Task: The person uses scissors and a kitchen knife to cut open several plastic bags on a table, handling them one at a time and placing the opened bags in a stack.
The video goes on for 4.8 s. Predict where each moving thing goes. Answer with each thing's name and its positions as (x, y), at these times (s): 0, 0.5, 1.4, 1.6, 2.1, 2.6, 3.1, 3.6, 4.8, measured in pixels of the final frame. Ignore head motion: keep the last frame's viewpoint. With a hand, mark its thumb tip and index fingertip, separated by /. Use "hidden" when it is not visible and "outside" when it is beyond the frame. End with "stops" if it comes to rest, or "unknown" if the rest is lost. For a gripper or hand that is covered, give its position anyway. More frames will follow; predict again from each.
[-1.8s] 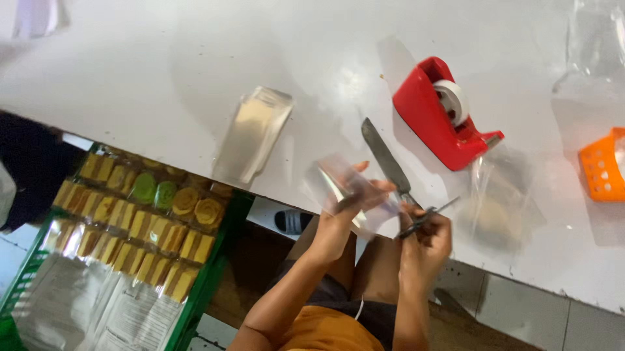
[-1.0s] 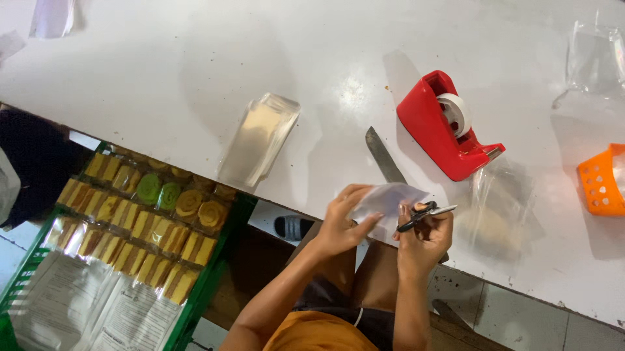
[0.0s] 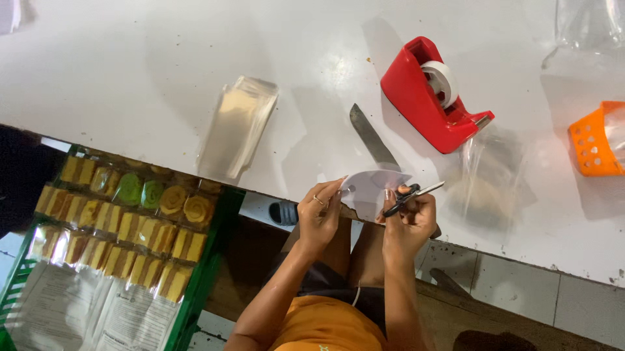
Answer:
black-handled scissors: (410, 196) (412, 197) (341, 142) (332, 146) (332, 146) (332, 146) (332, 146) (332, 146) (365, 177)
small bunch of clear plastic bags: (373, 191) (375, 191) (309, 164) (328, 169) (363, 192) (366, 184) (369, 194) (320, 183) (302, 201)
left hand: (340, 192)/(346, 183) (349, 194)/(349, 183) (293, 176)/(297, 175) (309, 177)/(310, 176) (334, 185)/(336, 162) (335, 186)/(340, 168) (337, 190)/(342, 174) (362, 222)/(361, 229) (332, 208)/(345, 219)
right hand: (389, 192)/(401, 193) (390, 191)/(402, 195) (341, 155)/(345, 143) (363, 167)/(360, 141) (380, 180)/(378, 174) (387, 187)/(388, 172) (389, 190)/(392, 178) (346, 167)/(335, 156) (379, 196)/(381, 180)

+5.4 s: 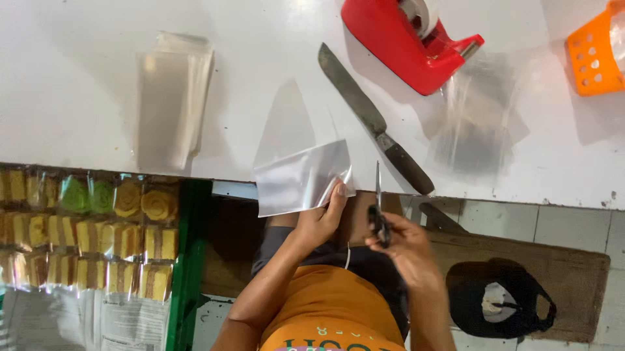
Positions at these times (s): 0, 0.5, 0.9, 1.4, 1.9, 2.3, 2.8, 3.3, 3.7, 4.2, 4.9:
black-handled scissors: (379, 208) (374, 230) (371, 227) (370, 227) (368, 226) (367, 224) (365, 224) (363, 222) (364, 222) (364, 220) (370, 216)
small bunch of clear plastic bags: (305, 179) (318, 183) (321, 188) (321, 188) (319, 187) (320, 187) (318, 187) (317, 188) (318, 190) (321, 191) (322, 195)
left hand: (347, 189)/(350, 193) (355, 194)/(360, 203) (365, 198)/(360, 209) (363, 202)/(359, 222) (370, 208)/(360, 227) (368, 210)/(358, 228) (361, 207)/(355, 215) (366, 198)/(358, 203) (362, 203)/(359, 207) (367, 207)/(357, 215) (371, 214)/(359, 230)
right hand: (377, 238)/(377, 219) (372, 268)/(352, 239) (363, 257)/(347, 233) (363, 256)/(347, 233) (360, 255)/(350, 233) (357, 248)/(346, 233) (356, 248)/(347, 246) (353, 244)/(350, 241) (357, 242)/(354, 246) (348, 242)/(348, 243) (358, 235)/(351, 239)

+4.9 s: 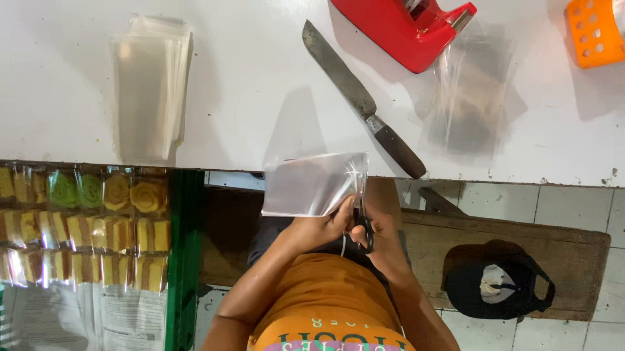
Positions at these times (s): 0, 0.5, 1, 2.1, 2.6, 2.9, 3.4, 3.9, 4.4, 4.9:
black-handled scissors: (362, 205) (366, 201) (389, 193) (536, 114) stops
kitchen knife with dark handle: (362, 100) (362, 100) (362, 100) (362, 100) (362, 100) (362, 100) (353, 110) (401, 100) (381, 188) (368, 188)
small bunch of clear plastic bags: (314, 185) (316, 187) (330, 193) (172, 92) (269, 136) (261, 115) (281, 85) stops
single clear plastic bag: hidden hidden hidden hidden hidden hidden (206, 48) (212, 61) (276, 76) (328, 139)
left hand: (362, 203)/(351, 219) (362, 203)/(352, 214) (371, 216)/(371, 208) (203, 108)/(222, 81) (241, 92)/(229, 105) (217, 95)/(217, 40) (236, 59)/(225, 39) (245, 81)/(237, 62) (303, 96)/(283, 60) (318, 168)/(308, 138)
right hand: (350, 225)/(345, 228) (357, 220)/(346, 214) (380, 213)/(367, 212) (571, 103)/(569, 104) (274, 113)/(279, 50) (264, 87)/(267, 76) (349, 122)/(372, 87) (402, 160)/(403, 139) (393, 233)/(400, 211) (373, 240)/(374, 215)

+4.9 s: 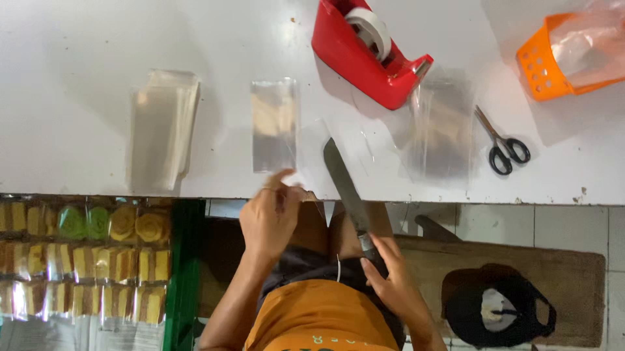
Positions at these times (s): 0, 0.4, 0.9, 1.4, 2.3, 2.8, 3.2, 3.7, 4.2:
kitchen knife with dark handle: (355, 209) (346, 197) (347, 189) (354, 208) (410, 195) (403, 172) (381, 148) (397, 218) (361, 227)
single clear plastic bag: (317, 166) (320, 161) (321, 157) (325, 162) (352, 194) (351, 189) (354, 176) (329, 128) (337, 142)
left hand: (308, 190)/(300, 165) (344, 180)/(332, 145) (341, 173)/(324, 138) (338, 172)/(324, 137) (360, 217)/(341, 161) (339, 197)/(349, 180) (340, 197)/(356, 195) (330, 156)/(331, 134) (331, 151)/(327, 129)
right hand: (363, 258)/(364, 235) (350, 244)/(351, 220) (353, 238)/(352, 217) (367, 251)/(361, 231) (403, 243)/(394, 238) (369, 223)/(376, 217) (351, 213)/(377, 196) (388, 268)/(391, 258) (372, 269)/(372, 264)

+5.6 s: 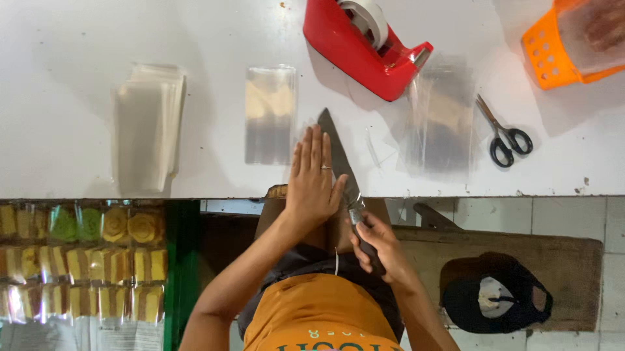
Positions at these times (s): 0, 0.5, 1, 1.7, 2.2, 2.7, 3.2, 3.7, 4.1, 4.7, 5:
kitchen knife with dark handle: (349, 185) (361, 181) (399, 177) (322, 138) (325, 139) (325, 139) (321, 139) (395, 124) (391, 148) (373, 173) (363, 186)
small bunch of clear plastic bags: (270, 115) (270, 115) (270, 115) (270, 115) (270, 115) (270, 115) (270, 115) (246, 75) (250, 81) (249, 88) (249, 88)
single clear plastic bag: (324, 161) (331, 159) (333, 183) (317, 219) (286, 178) (449, 136) (442, 116) stops
single clear plastic bag: hidden hidden hidden hidden hidden hidden hidden hidden (222, 61) (201, 66) (229, 102)
left hand: (348, 174)/(328, 134) (349, 177)/(333, 135) (354, 205)/(348, 151) (320, 216)/(300, 217) (261, 176)/(265, 179) (276, 125)/(255, 113) (286, 123)/(247, 83) (269, 106)/(278, 77) (222, 69)/(216, 70) (185, 52)/(193, 47) (261, 105)/(236, 83)
right hand: (359, 226)/(349, 217) (378, 220)/(366, 212) (406, 217)/(396, 205) (360, 200)/(359, 150) (522, 226)/(544, 221) (475, 104)/(517, 77) (341, 172)/(347, 140) (403, 183)/(411, 155) (400, 203)/(407, 174) (384, 219)/(388, 194) (374, 239)/(380, 212)

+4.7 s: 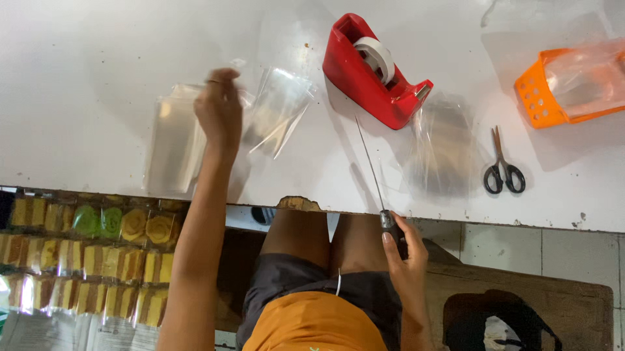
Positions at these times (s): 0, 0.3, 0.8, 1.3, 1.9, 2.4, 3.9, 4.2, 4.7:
kitchen knife with dark handle: (378, 190) (369, 202) (366, 221) (360, 230) (354, 216) (353, 215) (381, 230) (377, 233) (405, 243)
single clear plastic bag: (237, 90) (259, 117) (272, 121) (310, 149) (332, 177) (337, 175) (351, 189) (341, 188) (320, 184)
left hand: (227, 78)/(234, 74) (286, 121)/(267, 103) (301, 134)/(282, 109) (316, 151)/(303, 119) (341, 185)/(333, 152) (353, 182)/(341, 148) (322, 207)/(338, 196) (321, 194)/(318, 193) (308, 161)/(307, 170)
right hand: (386, 235)/(392, 213) (377, 256)/(383, 231) (381, 268)/(378, 245) (388, 273)/(373, 253) (360, 258)/(347, 243) (356, 253)/(341, 240) (391, 265)/(375, 247) (389, 272)/(372, 252) (419, 290)/(396, 265)

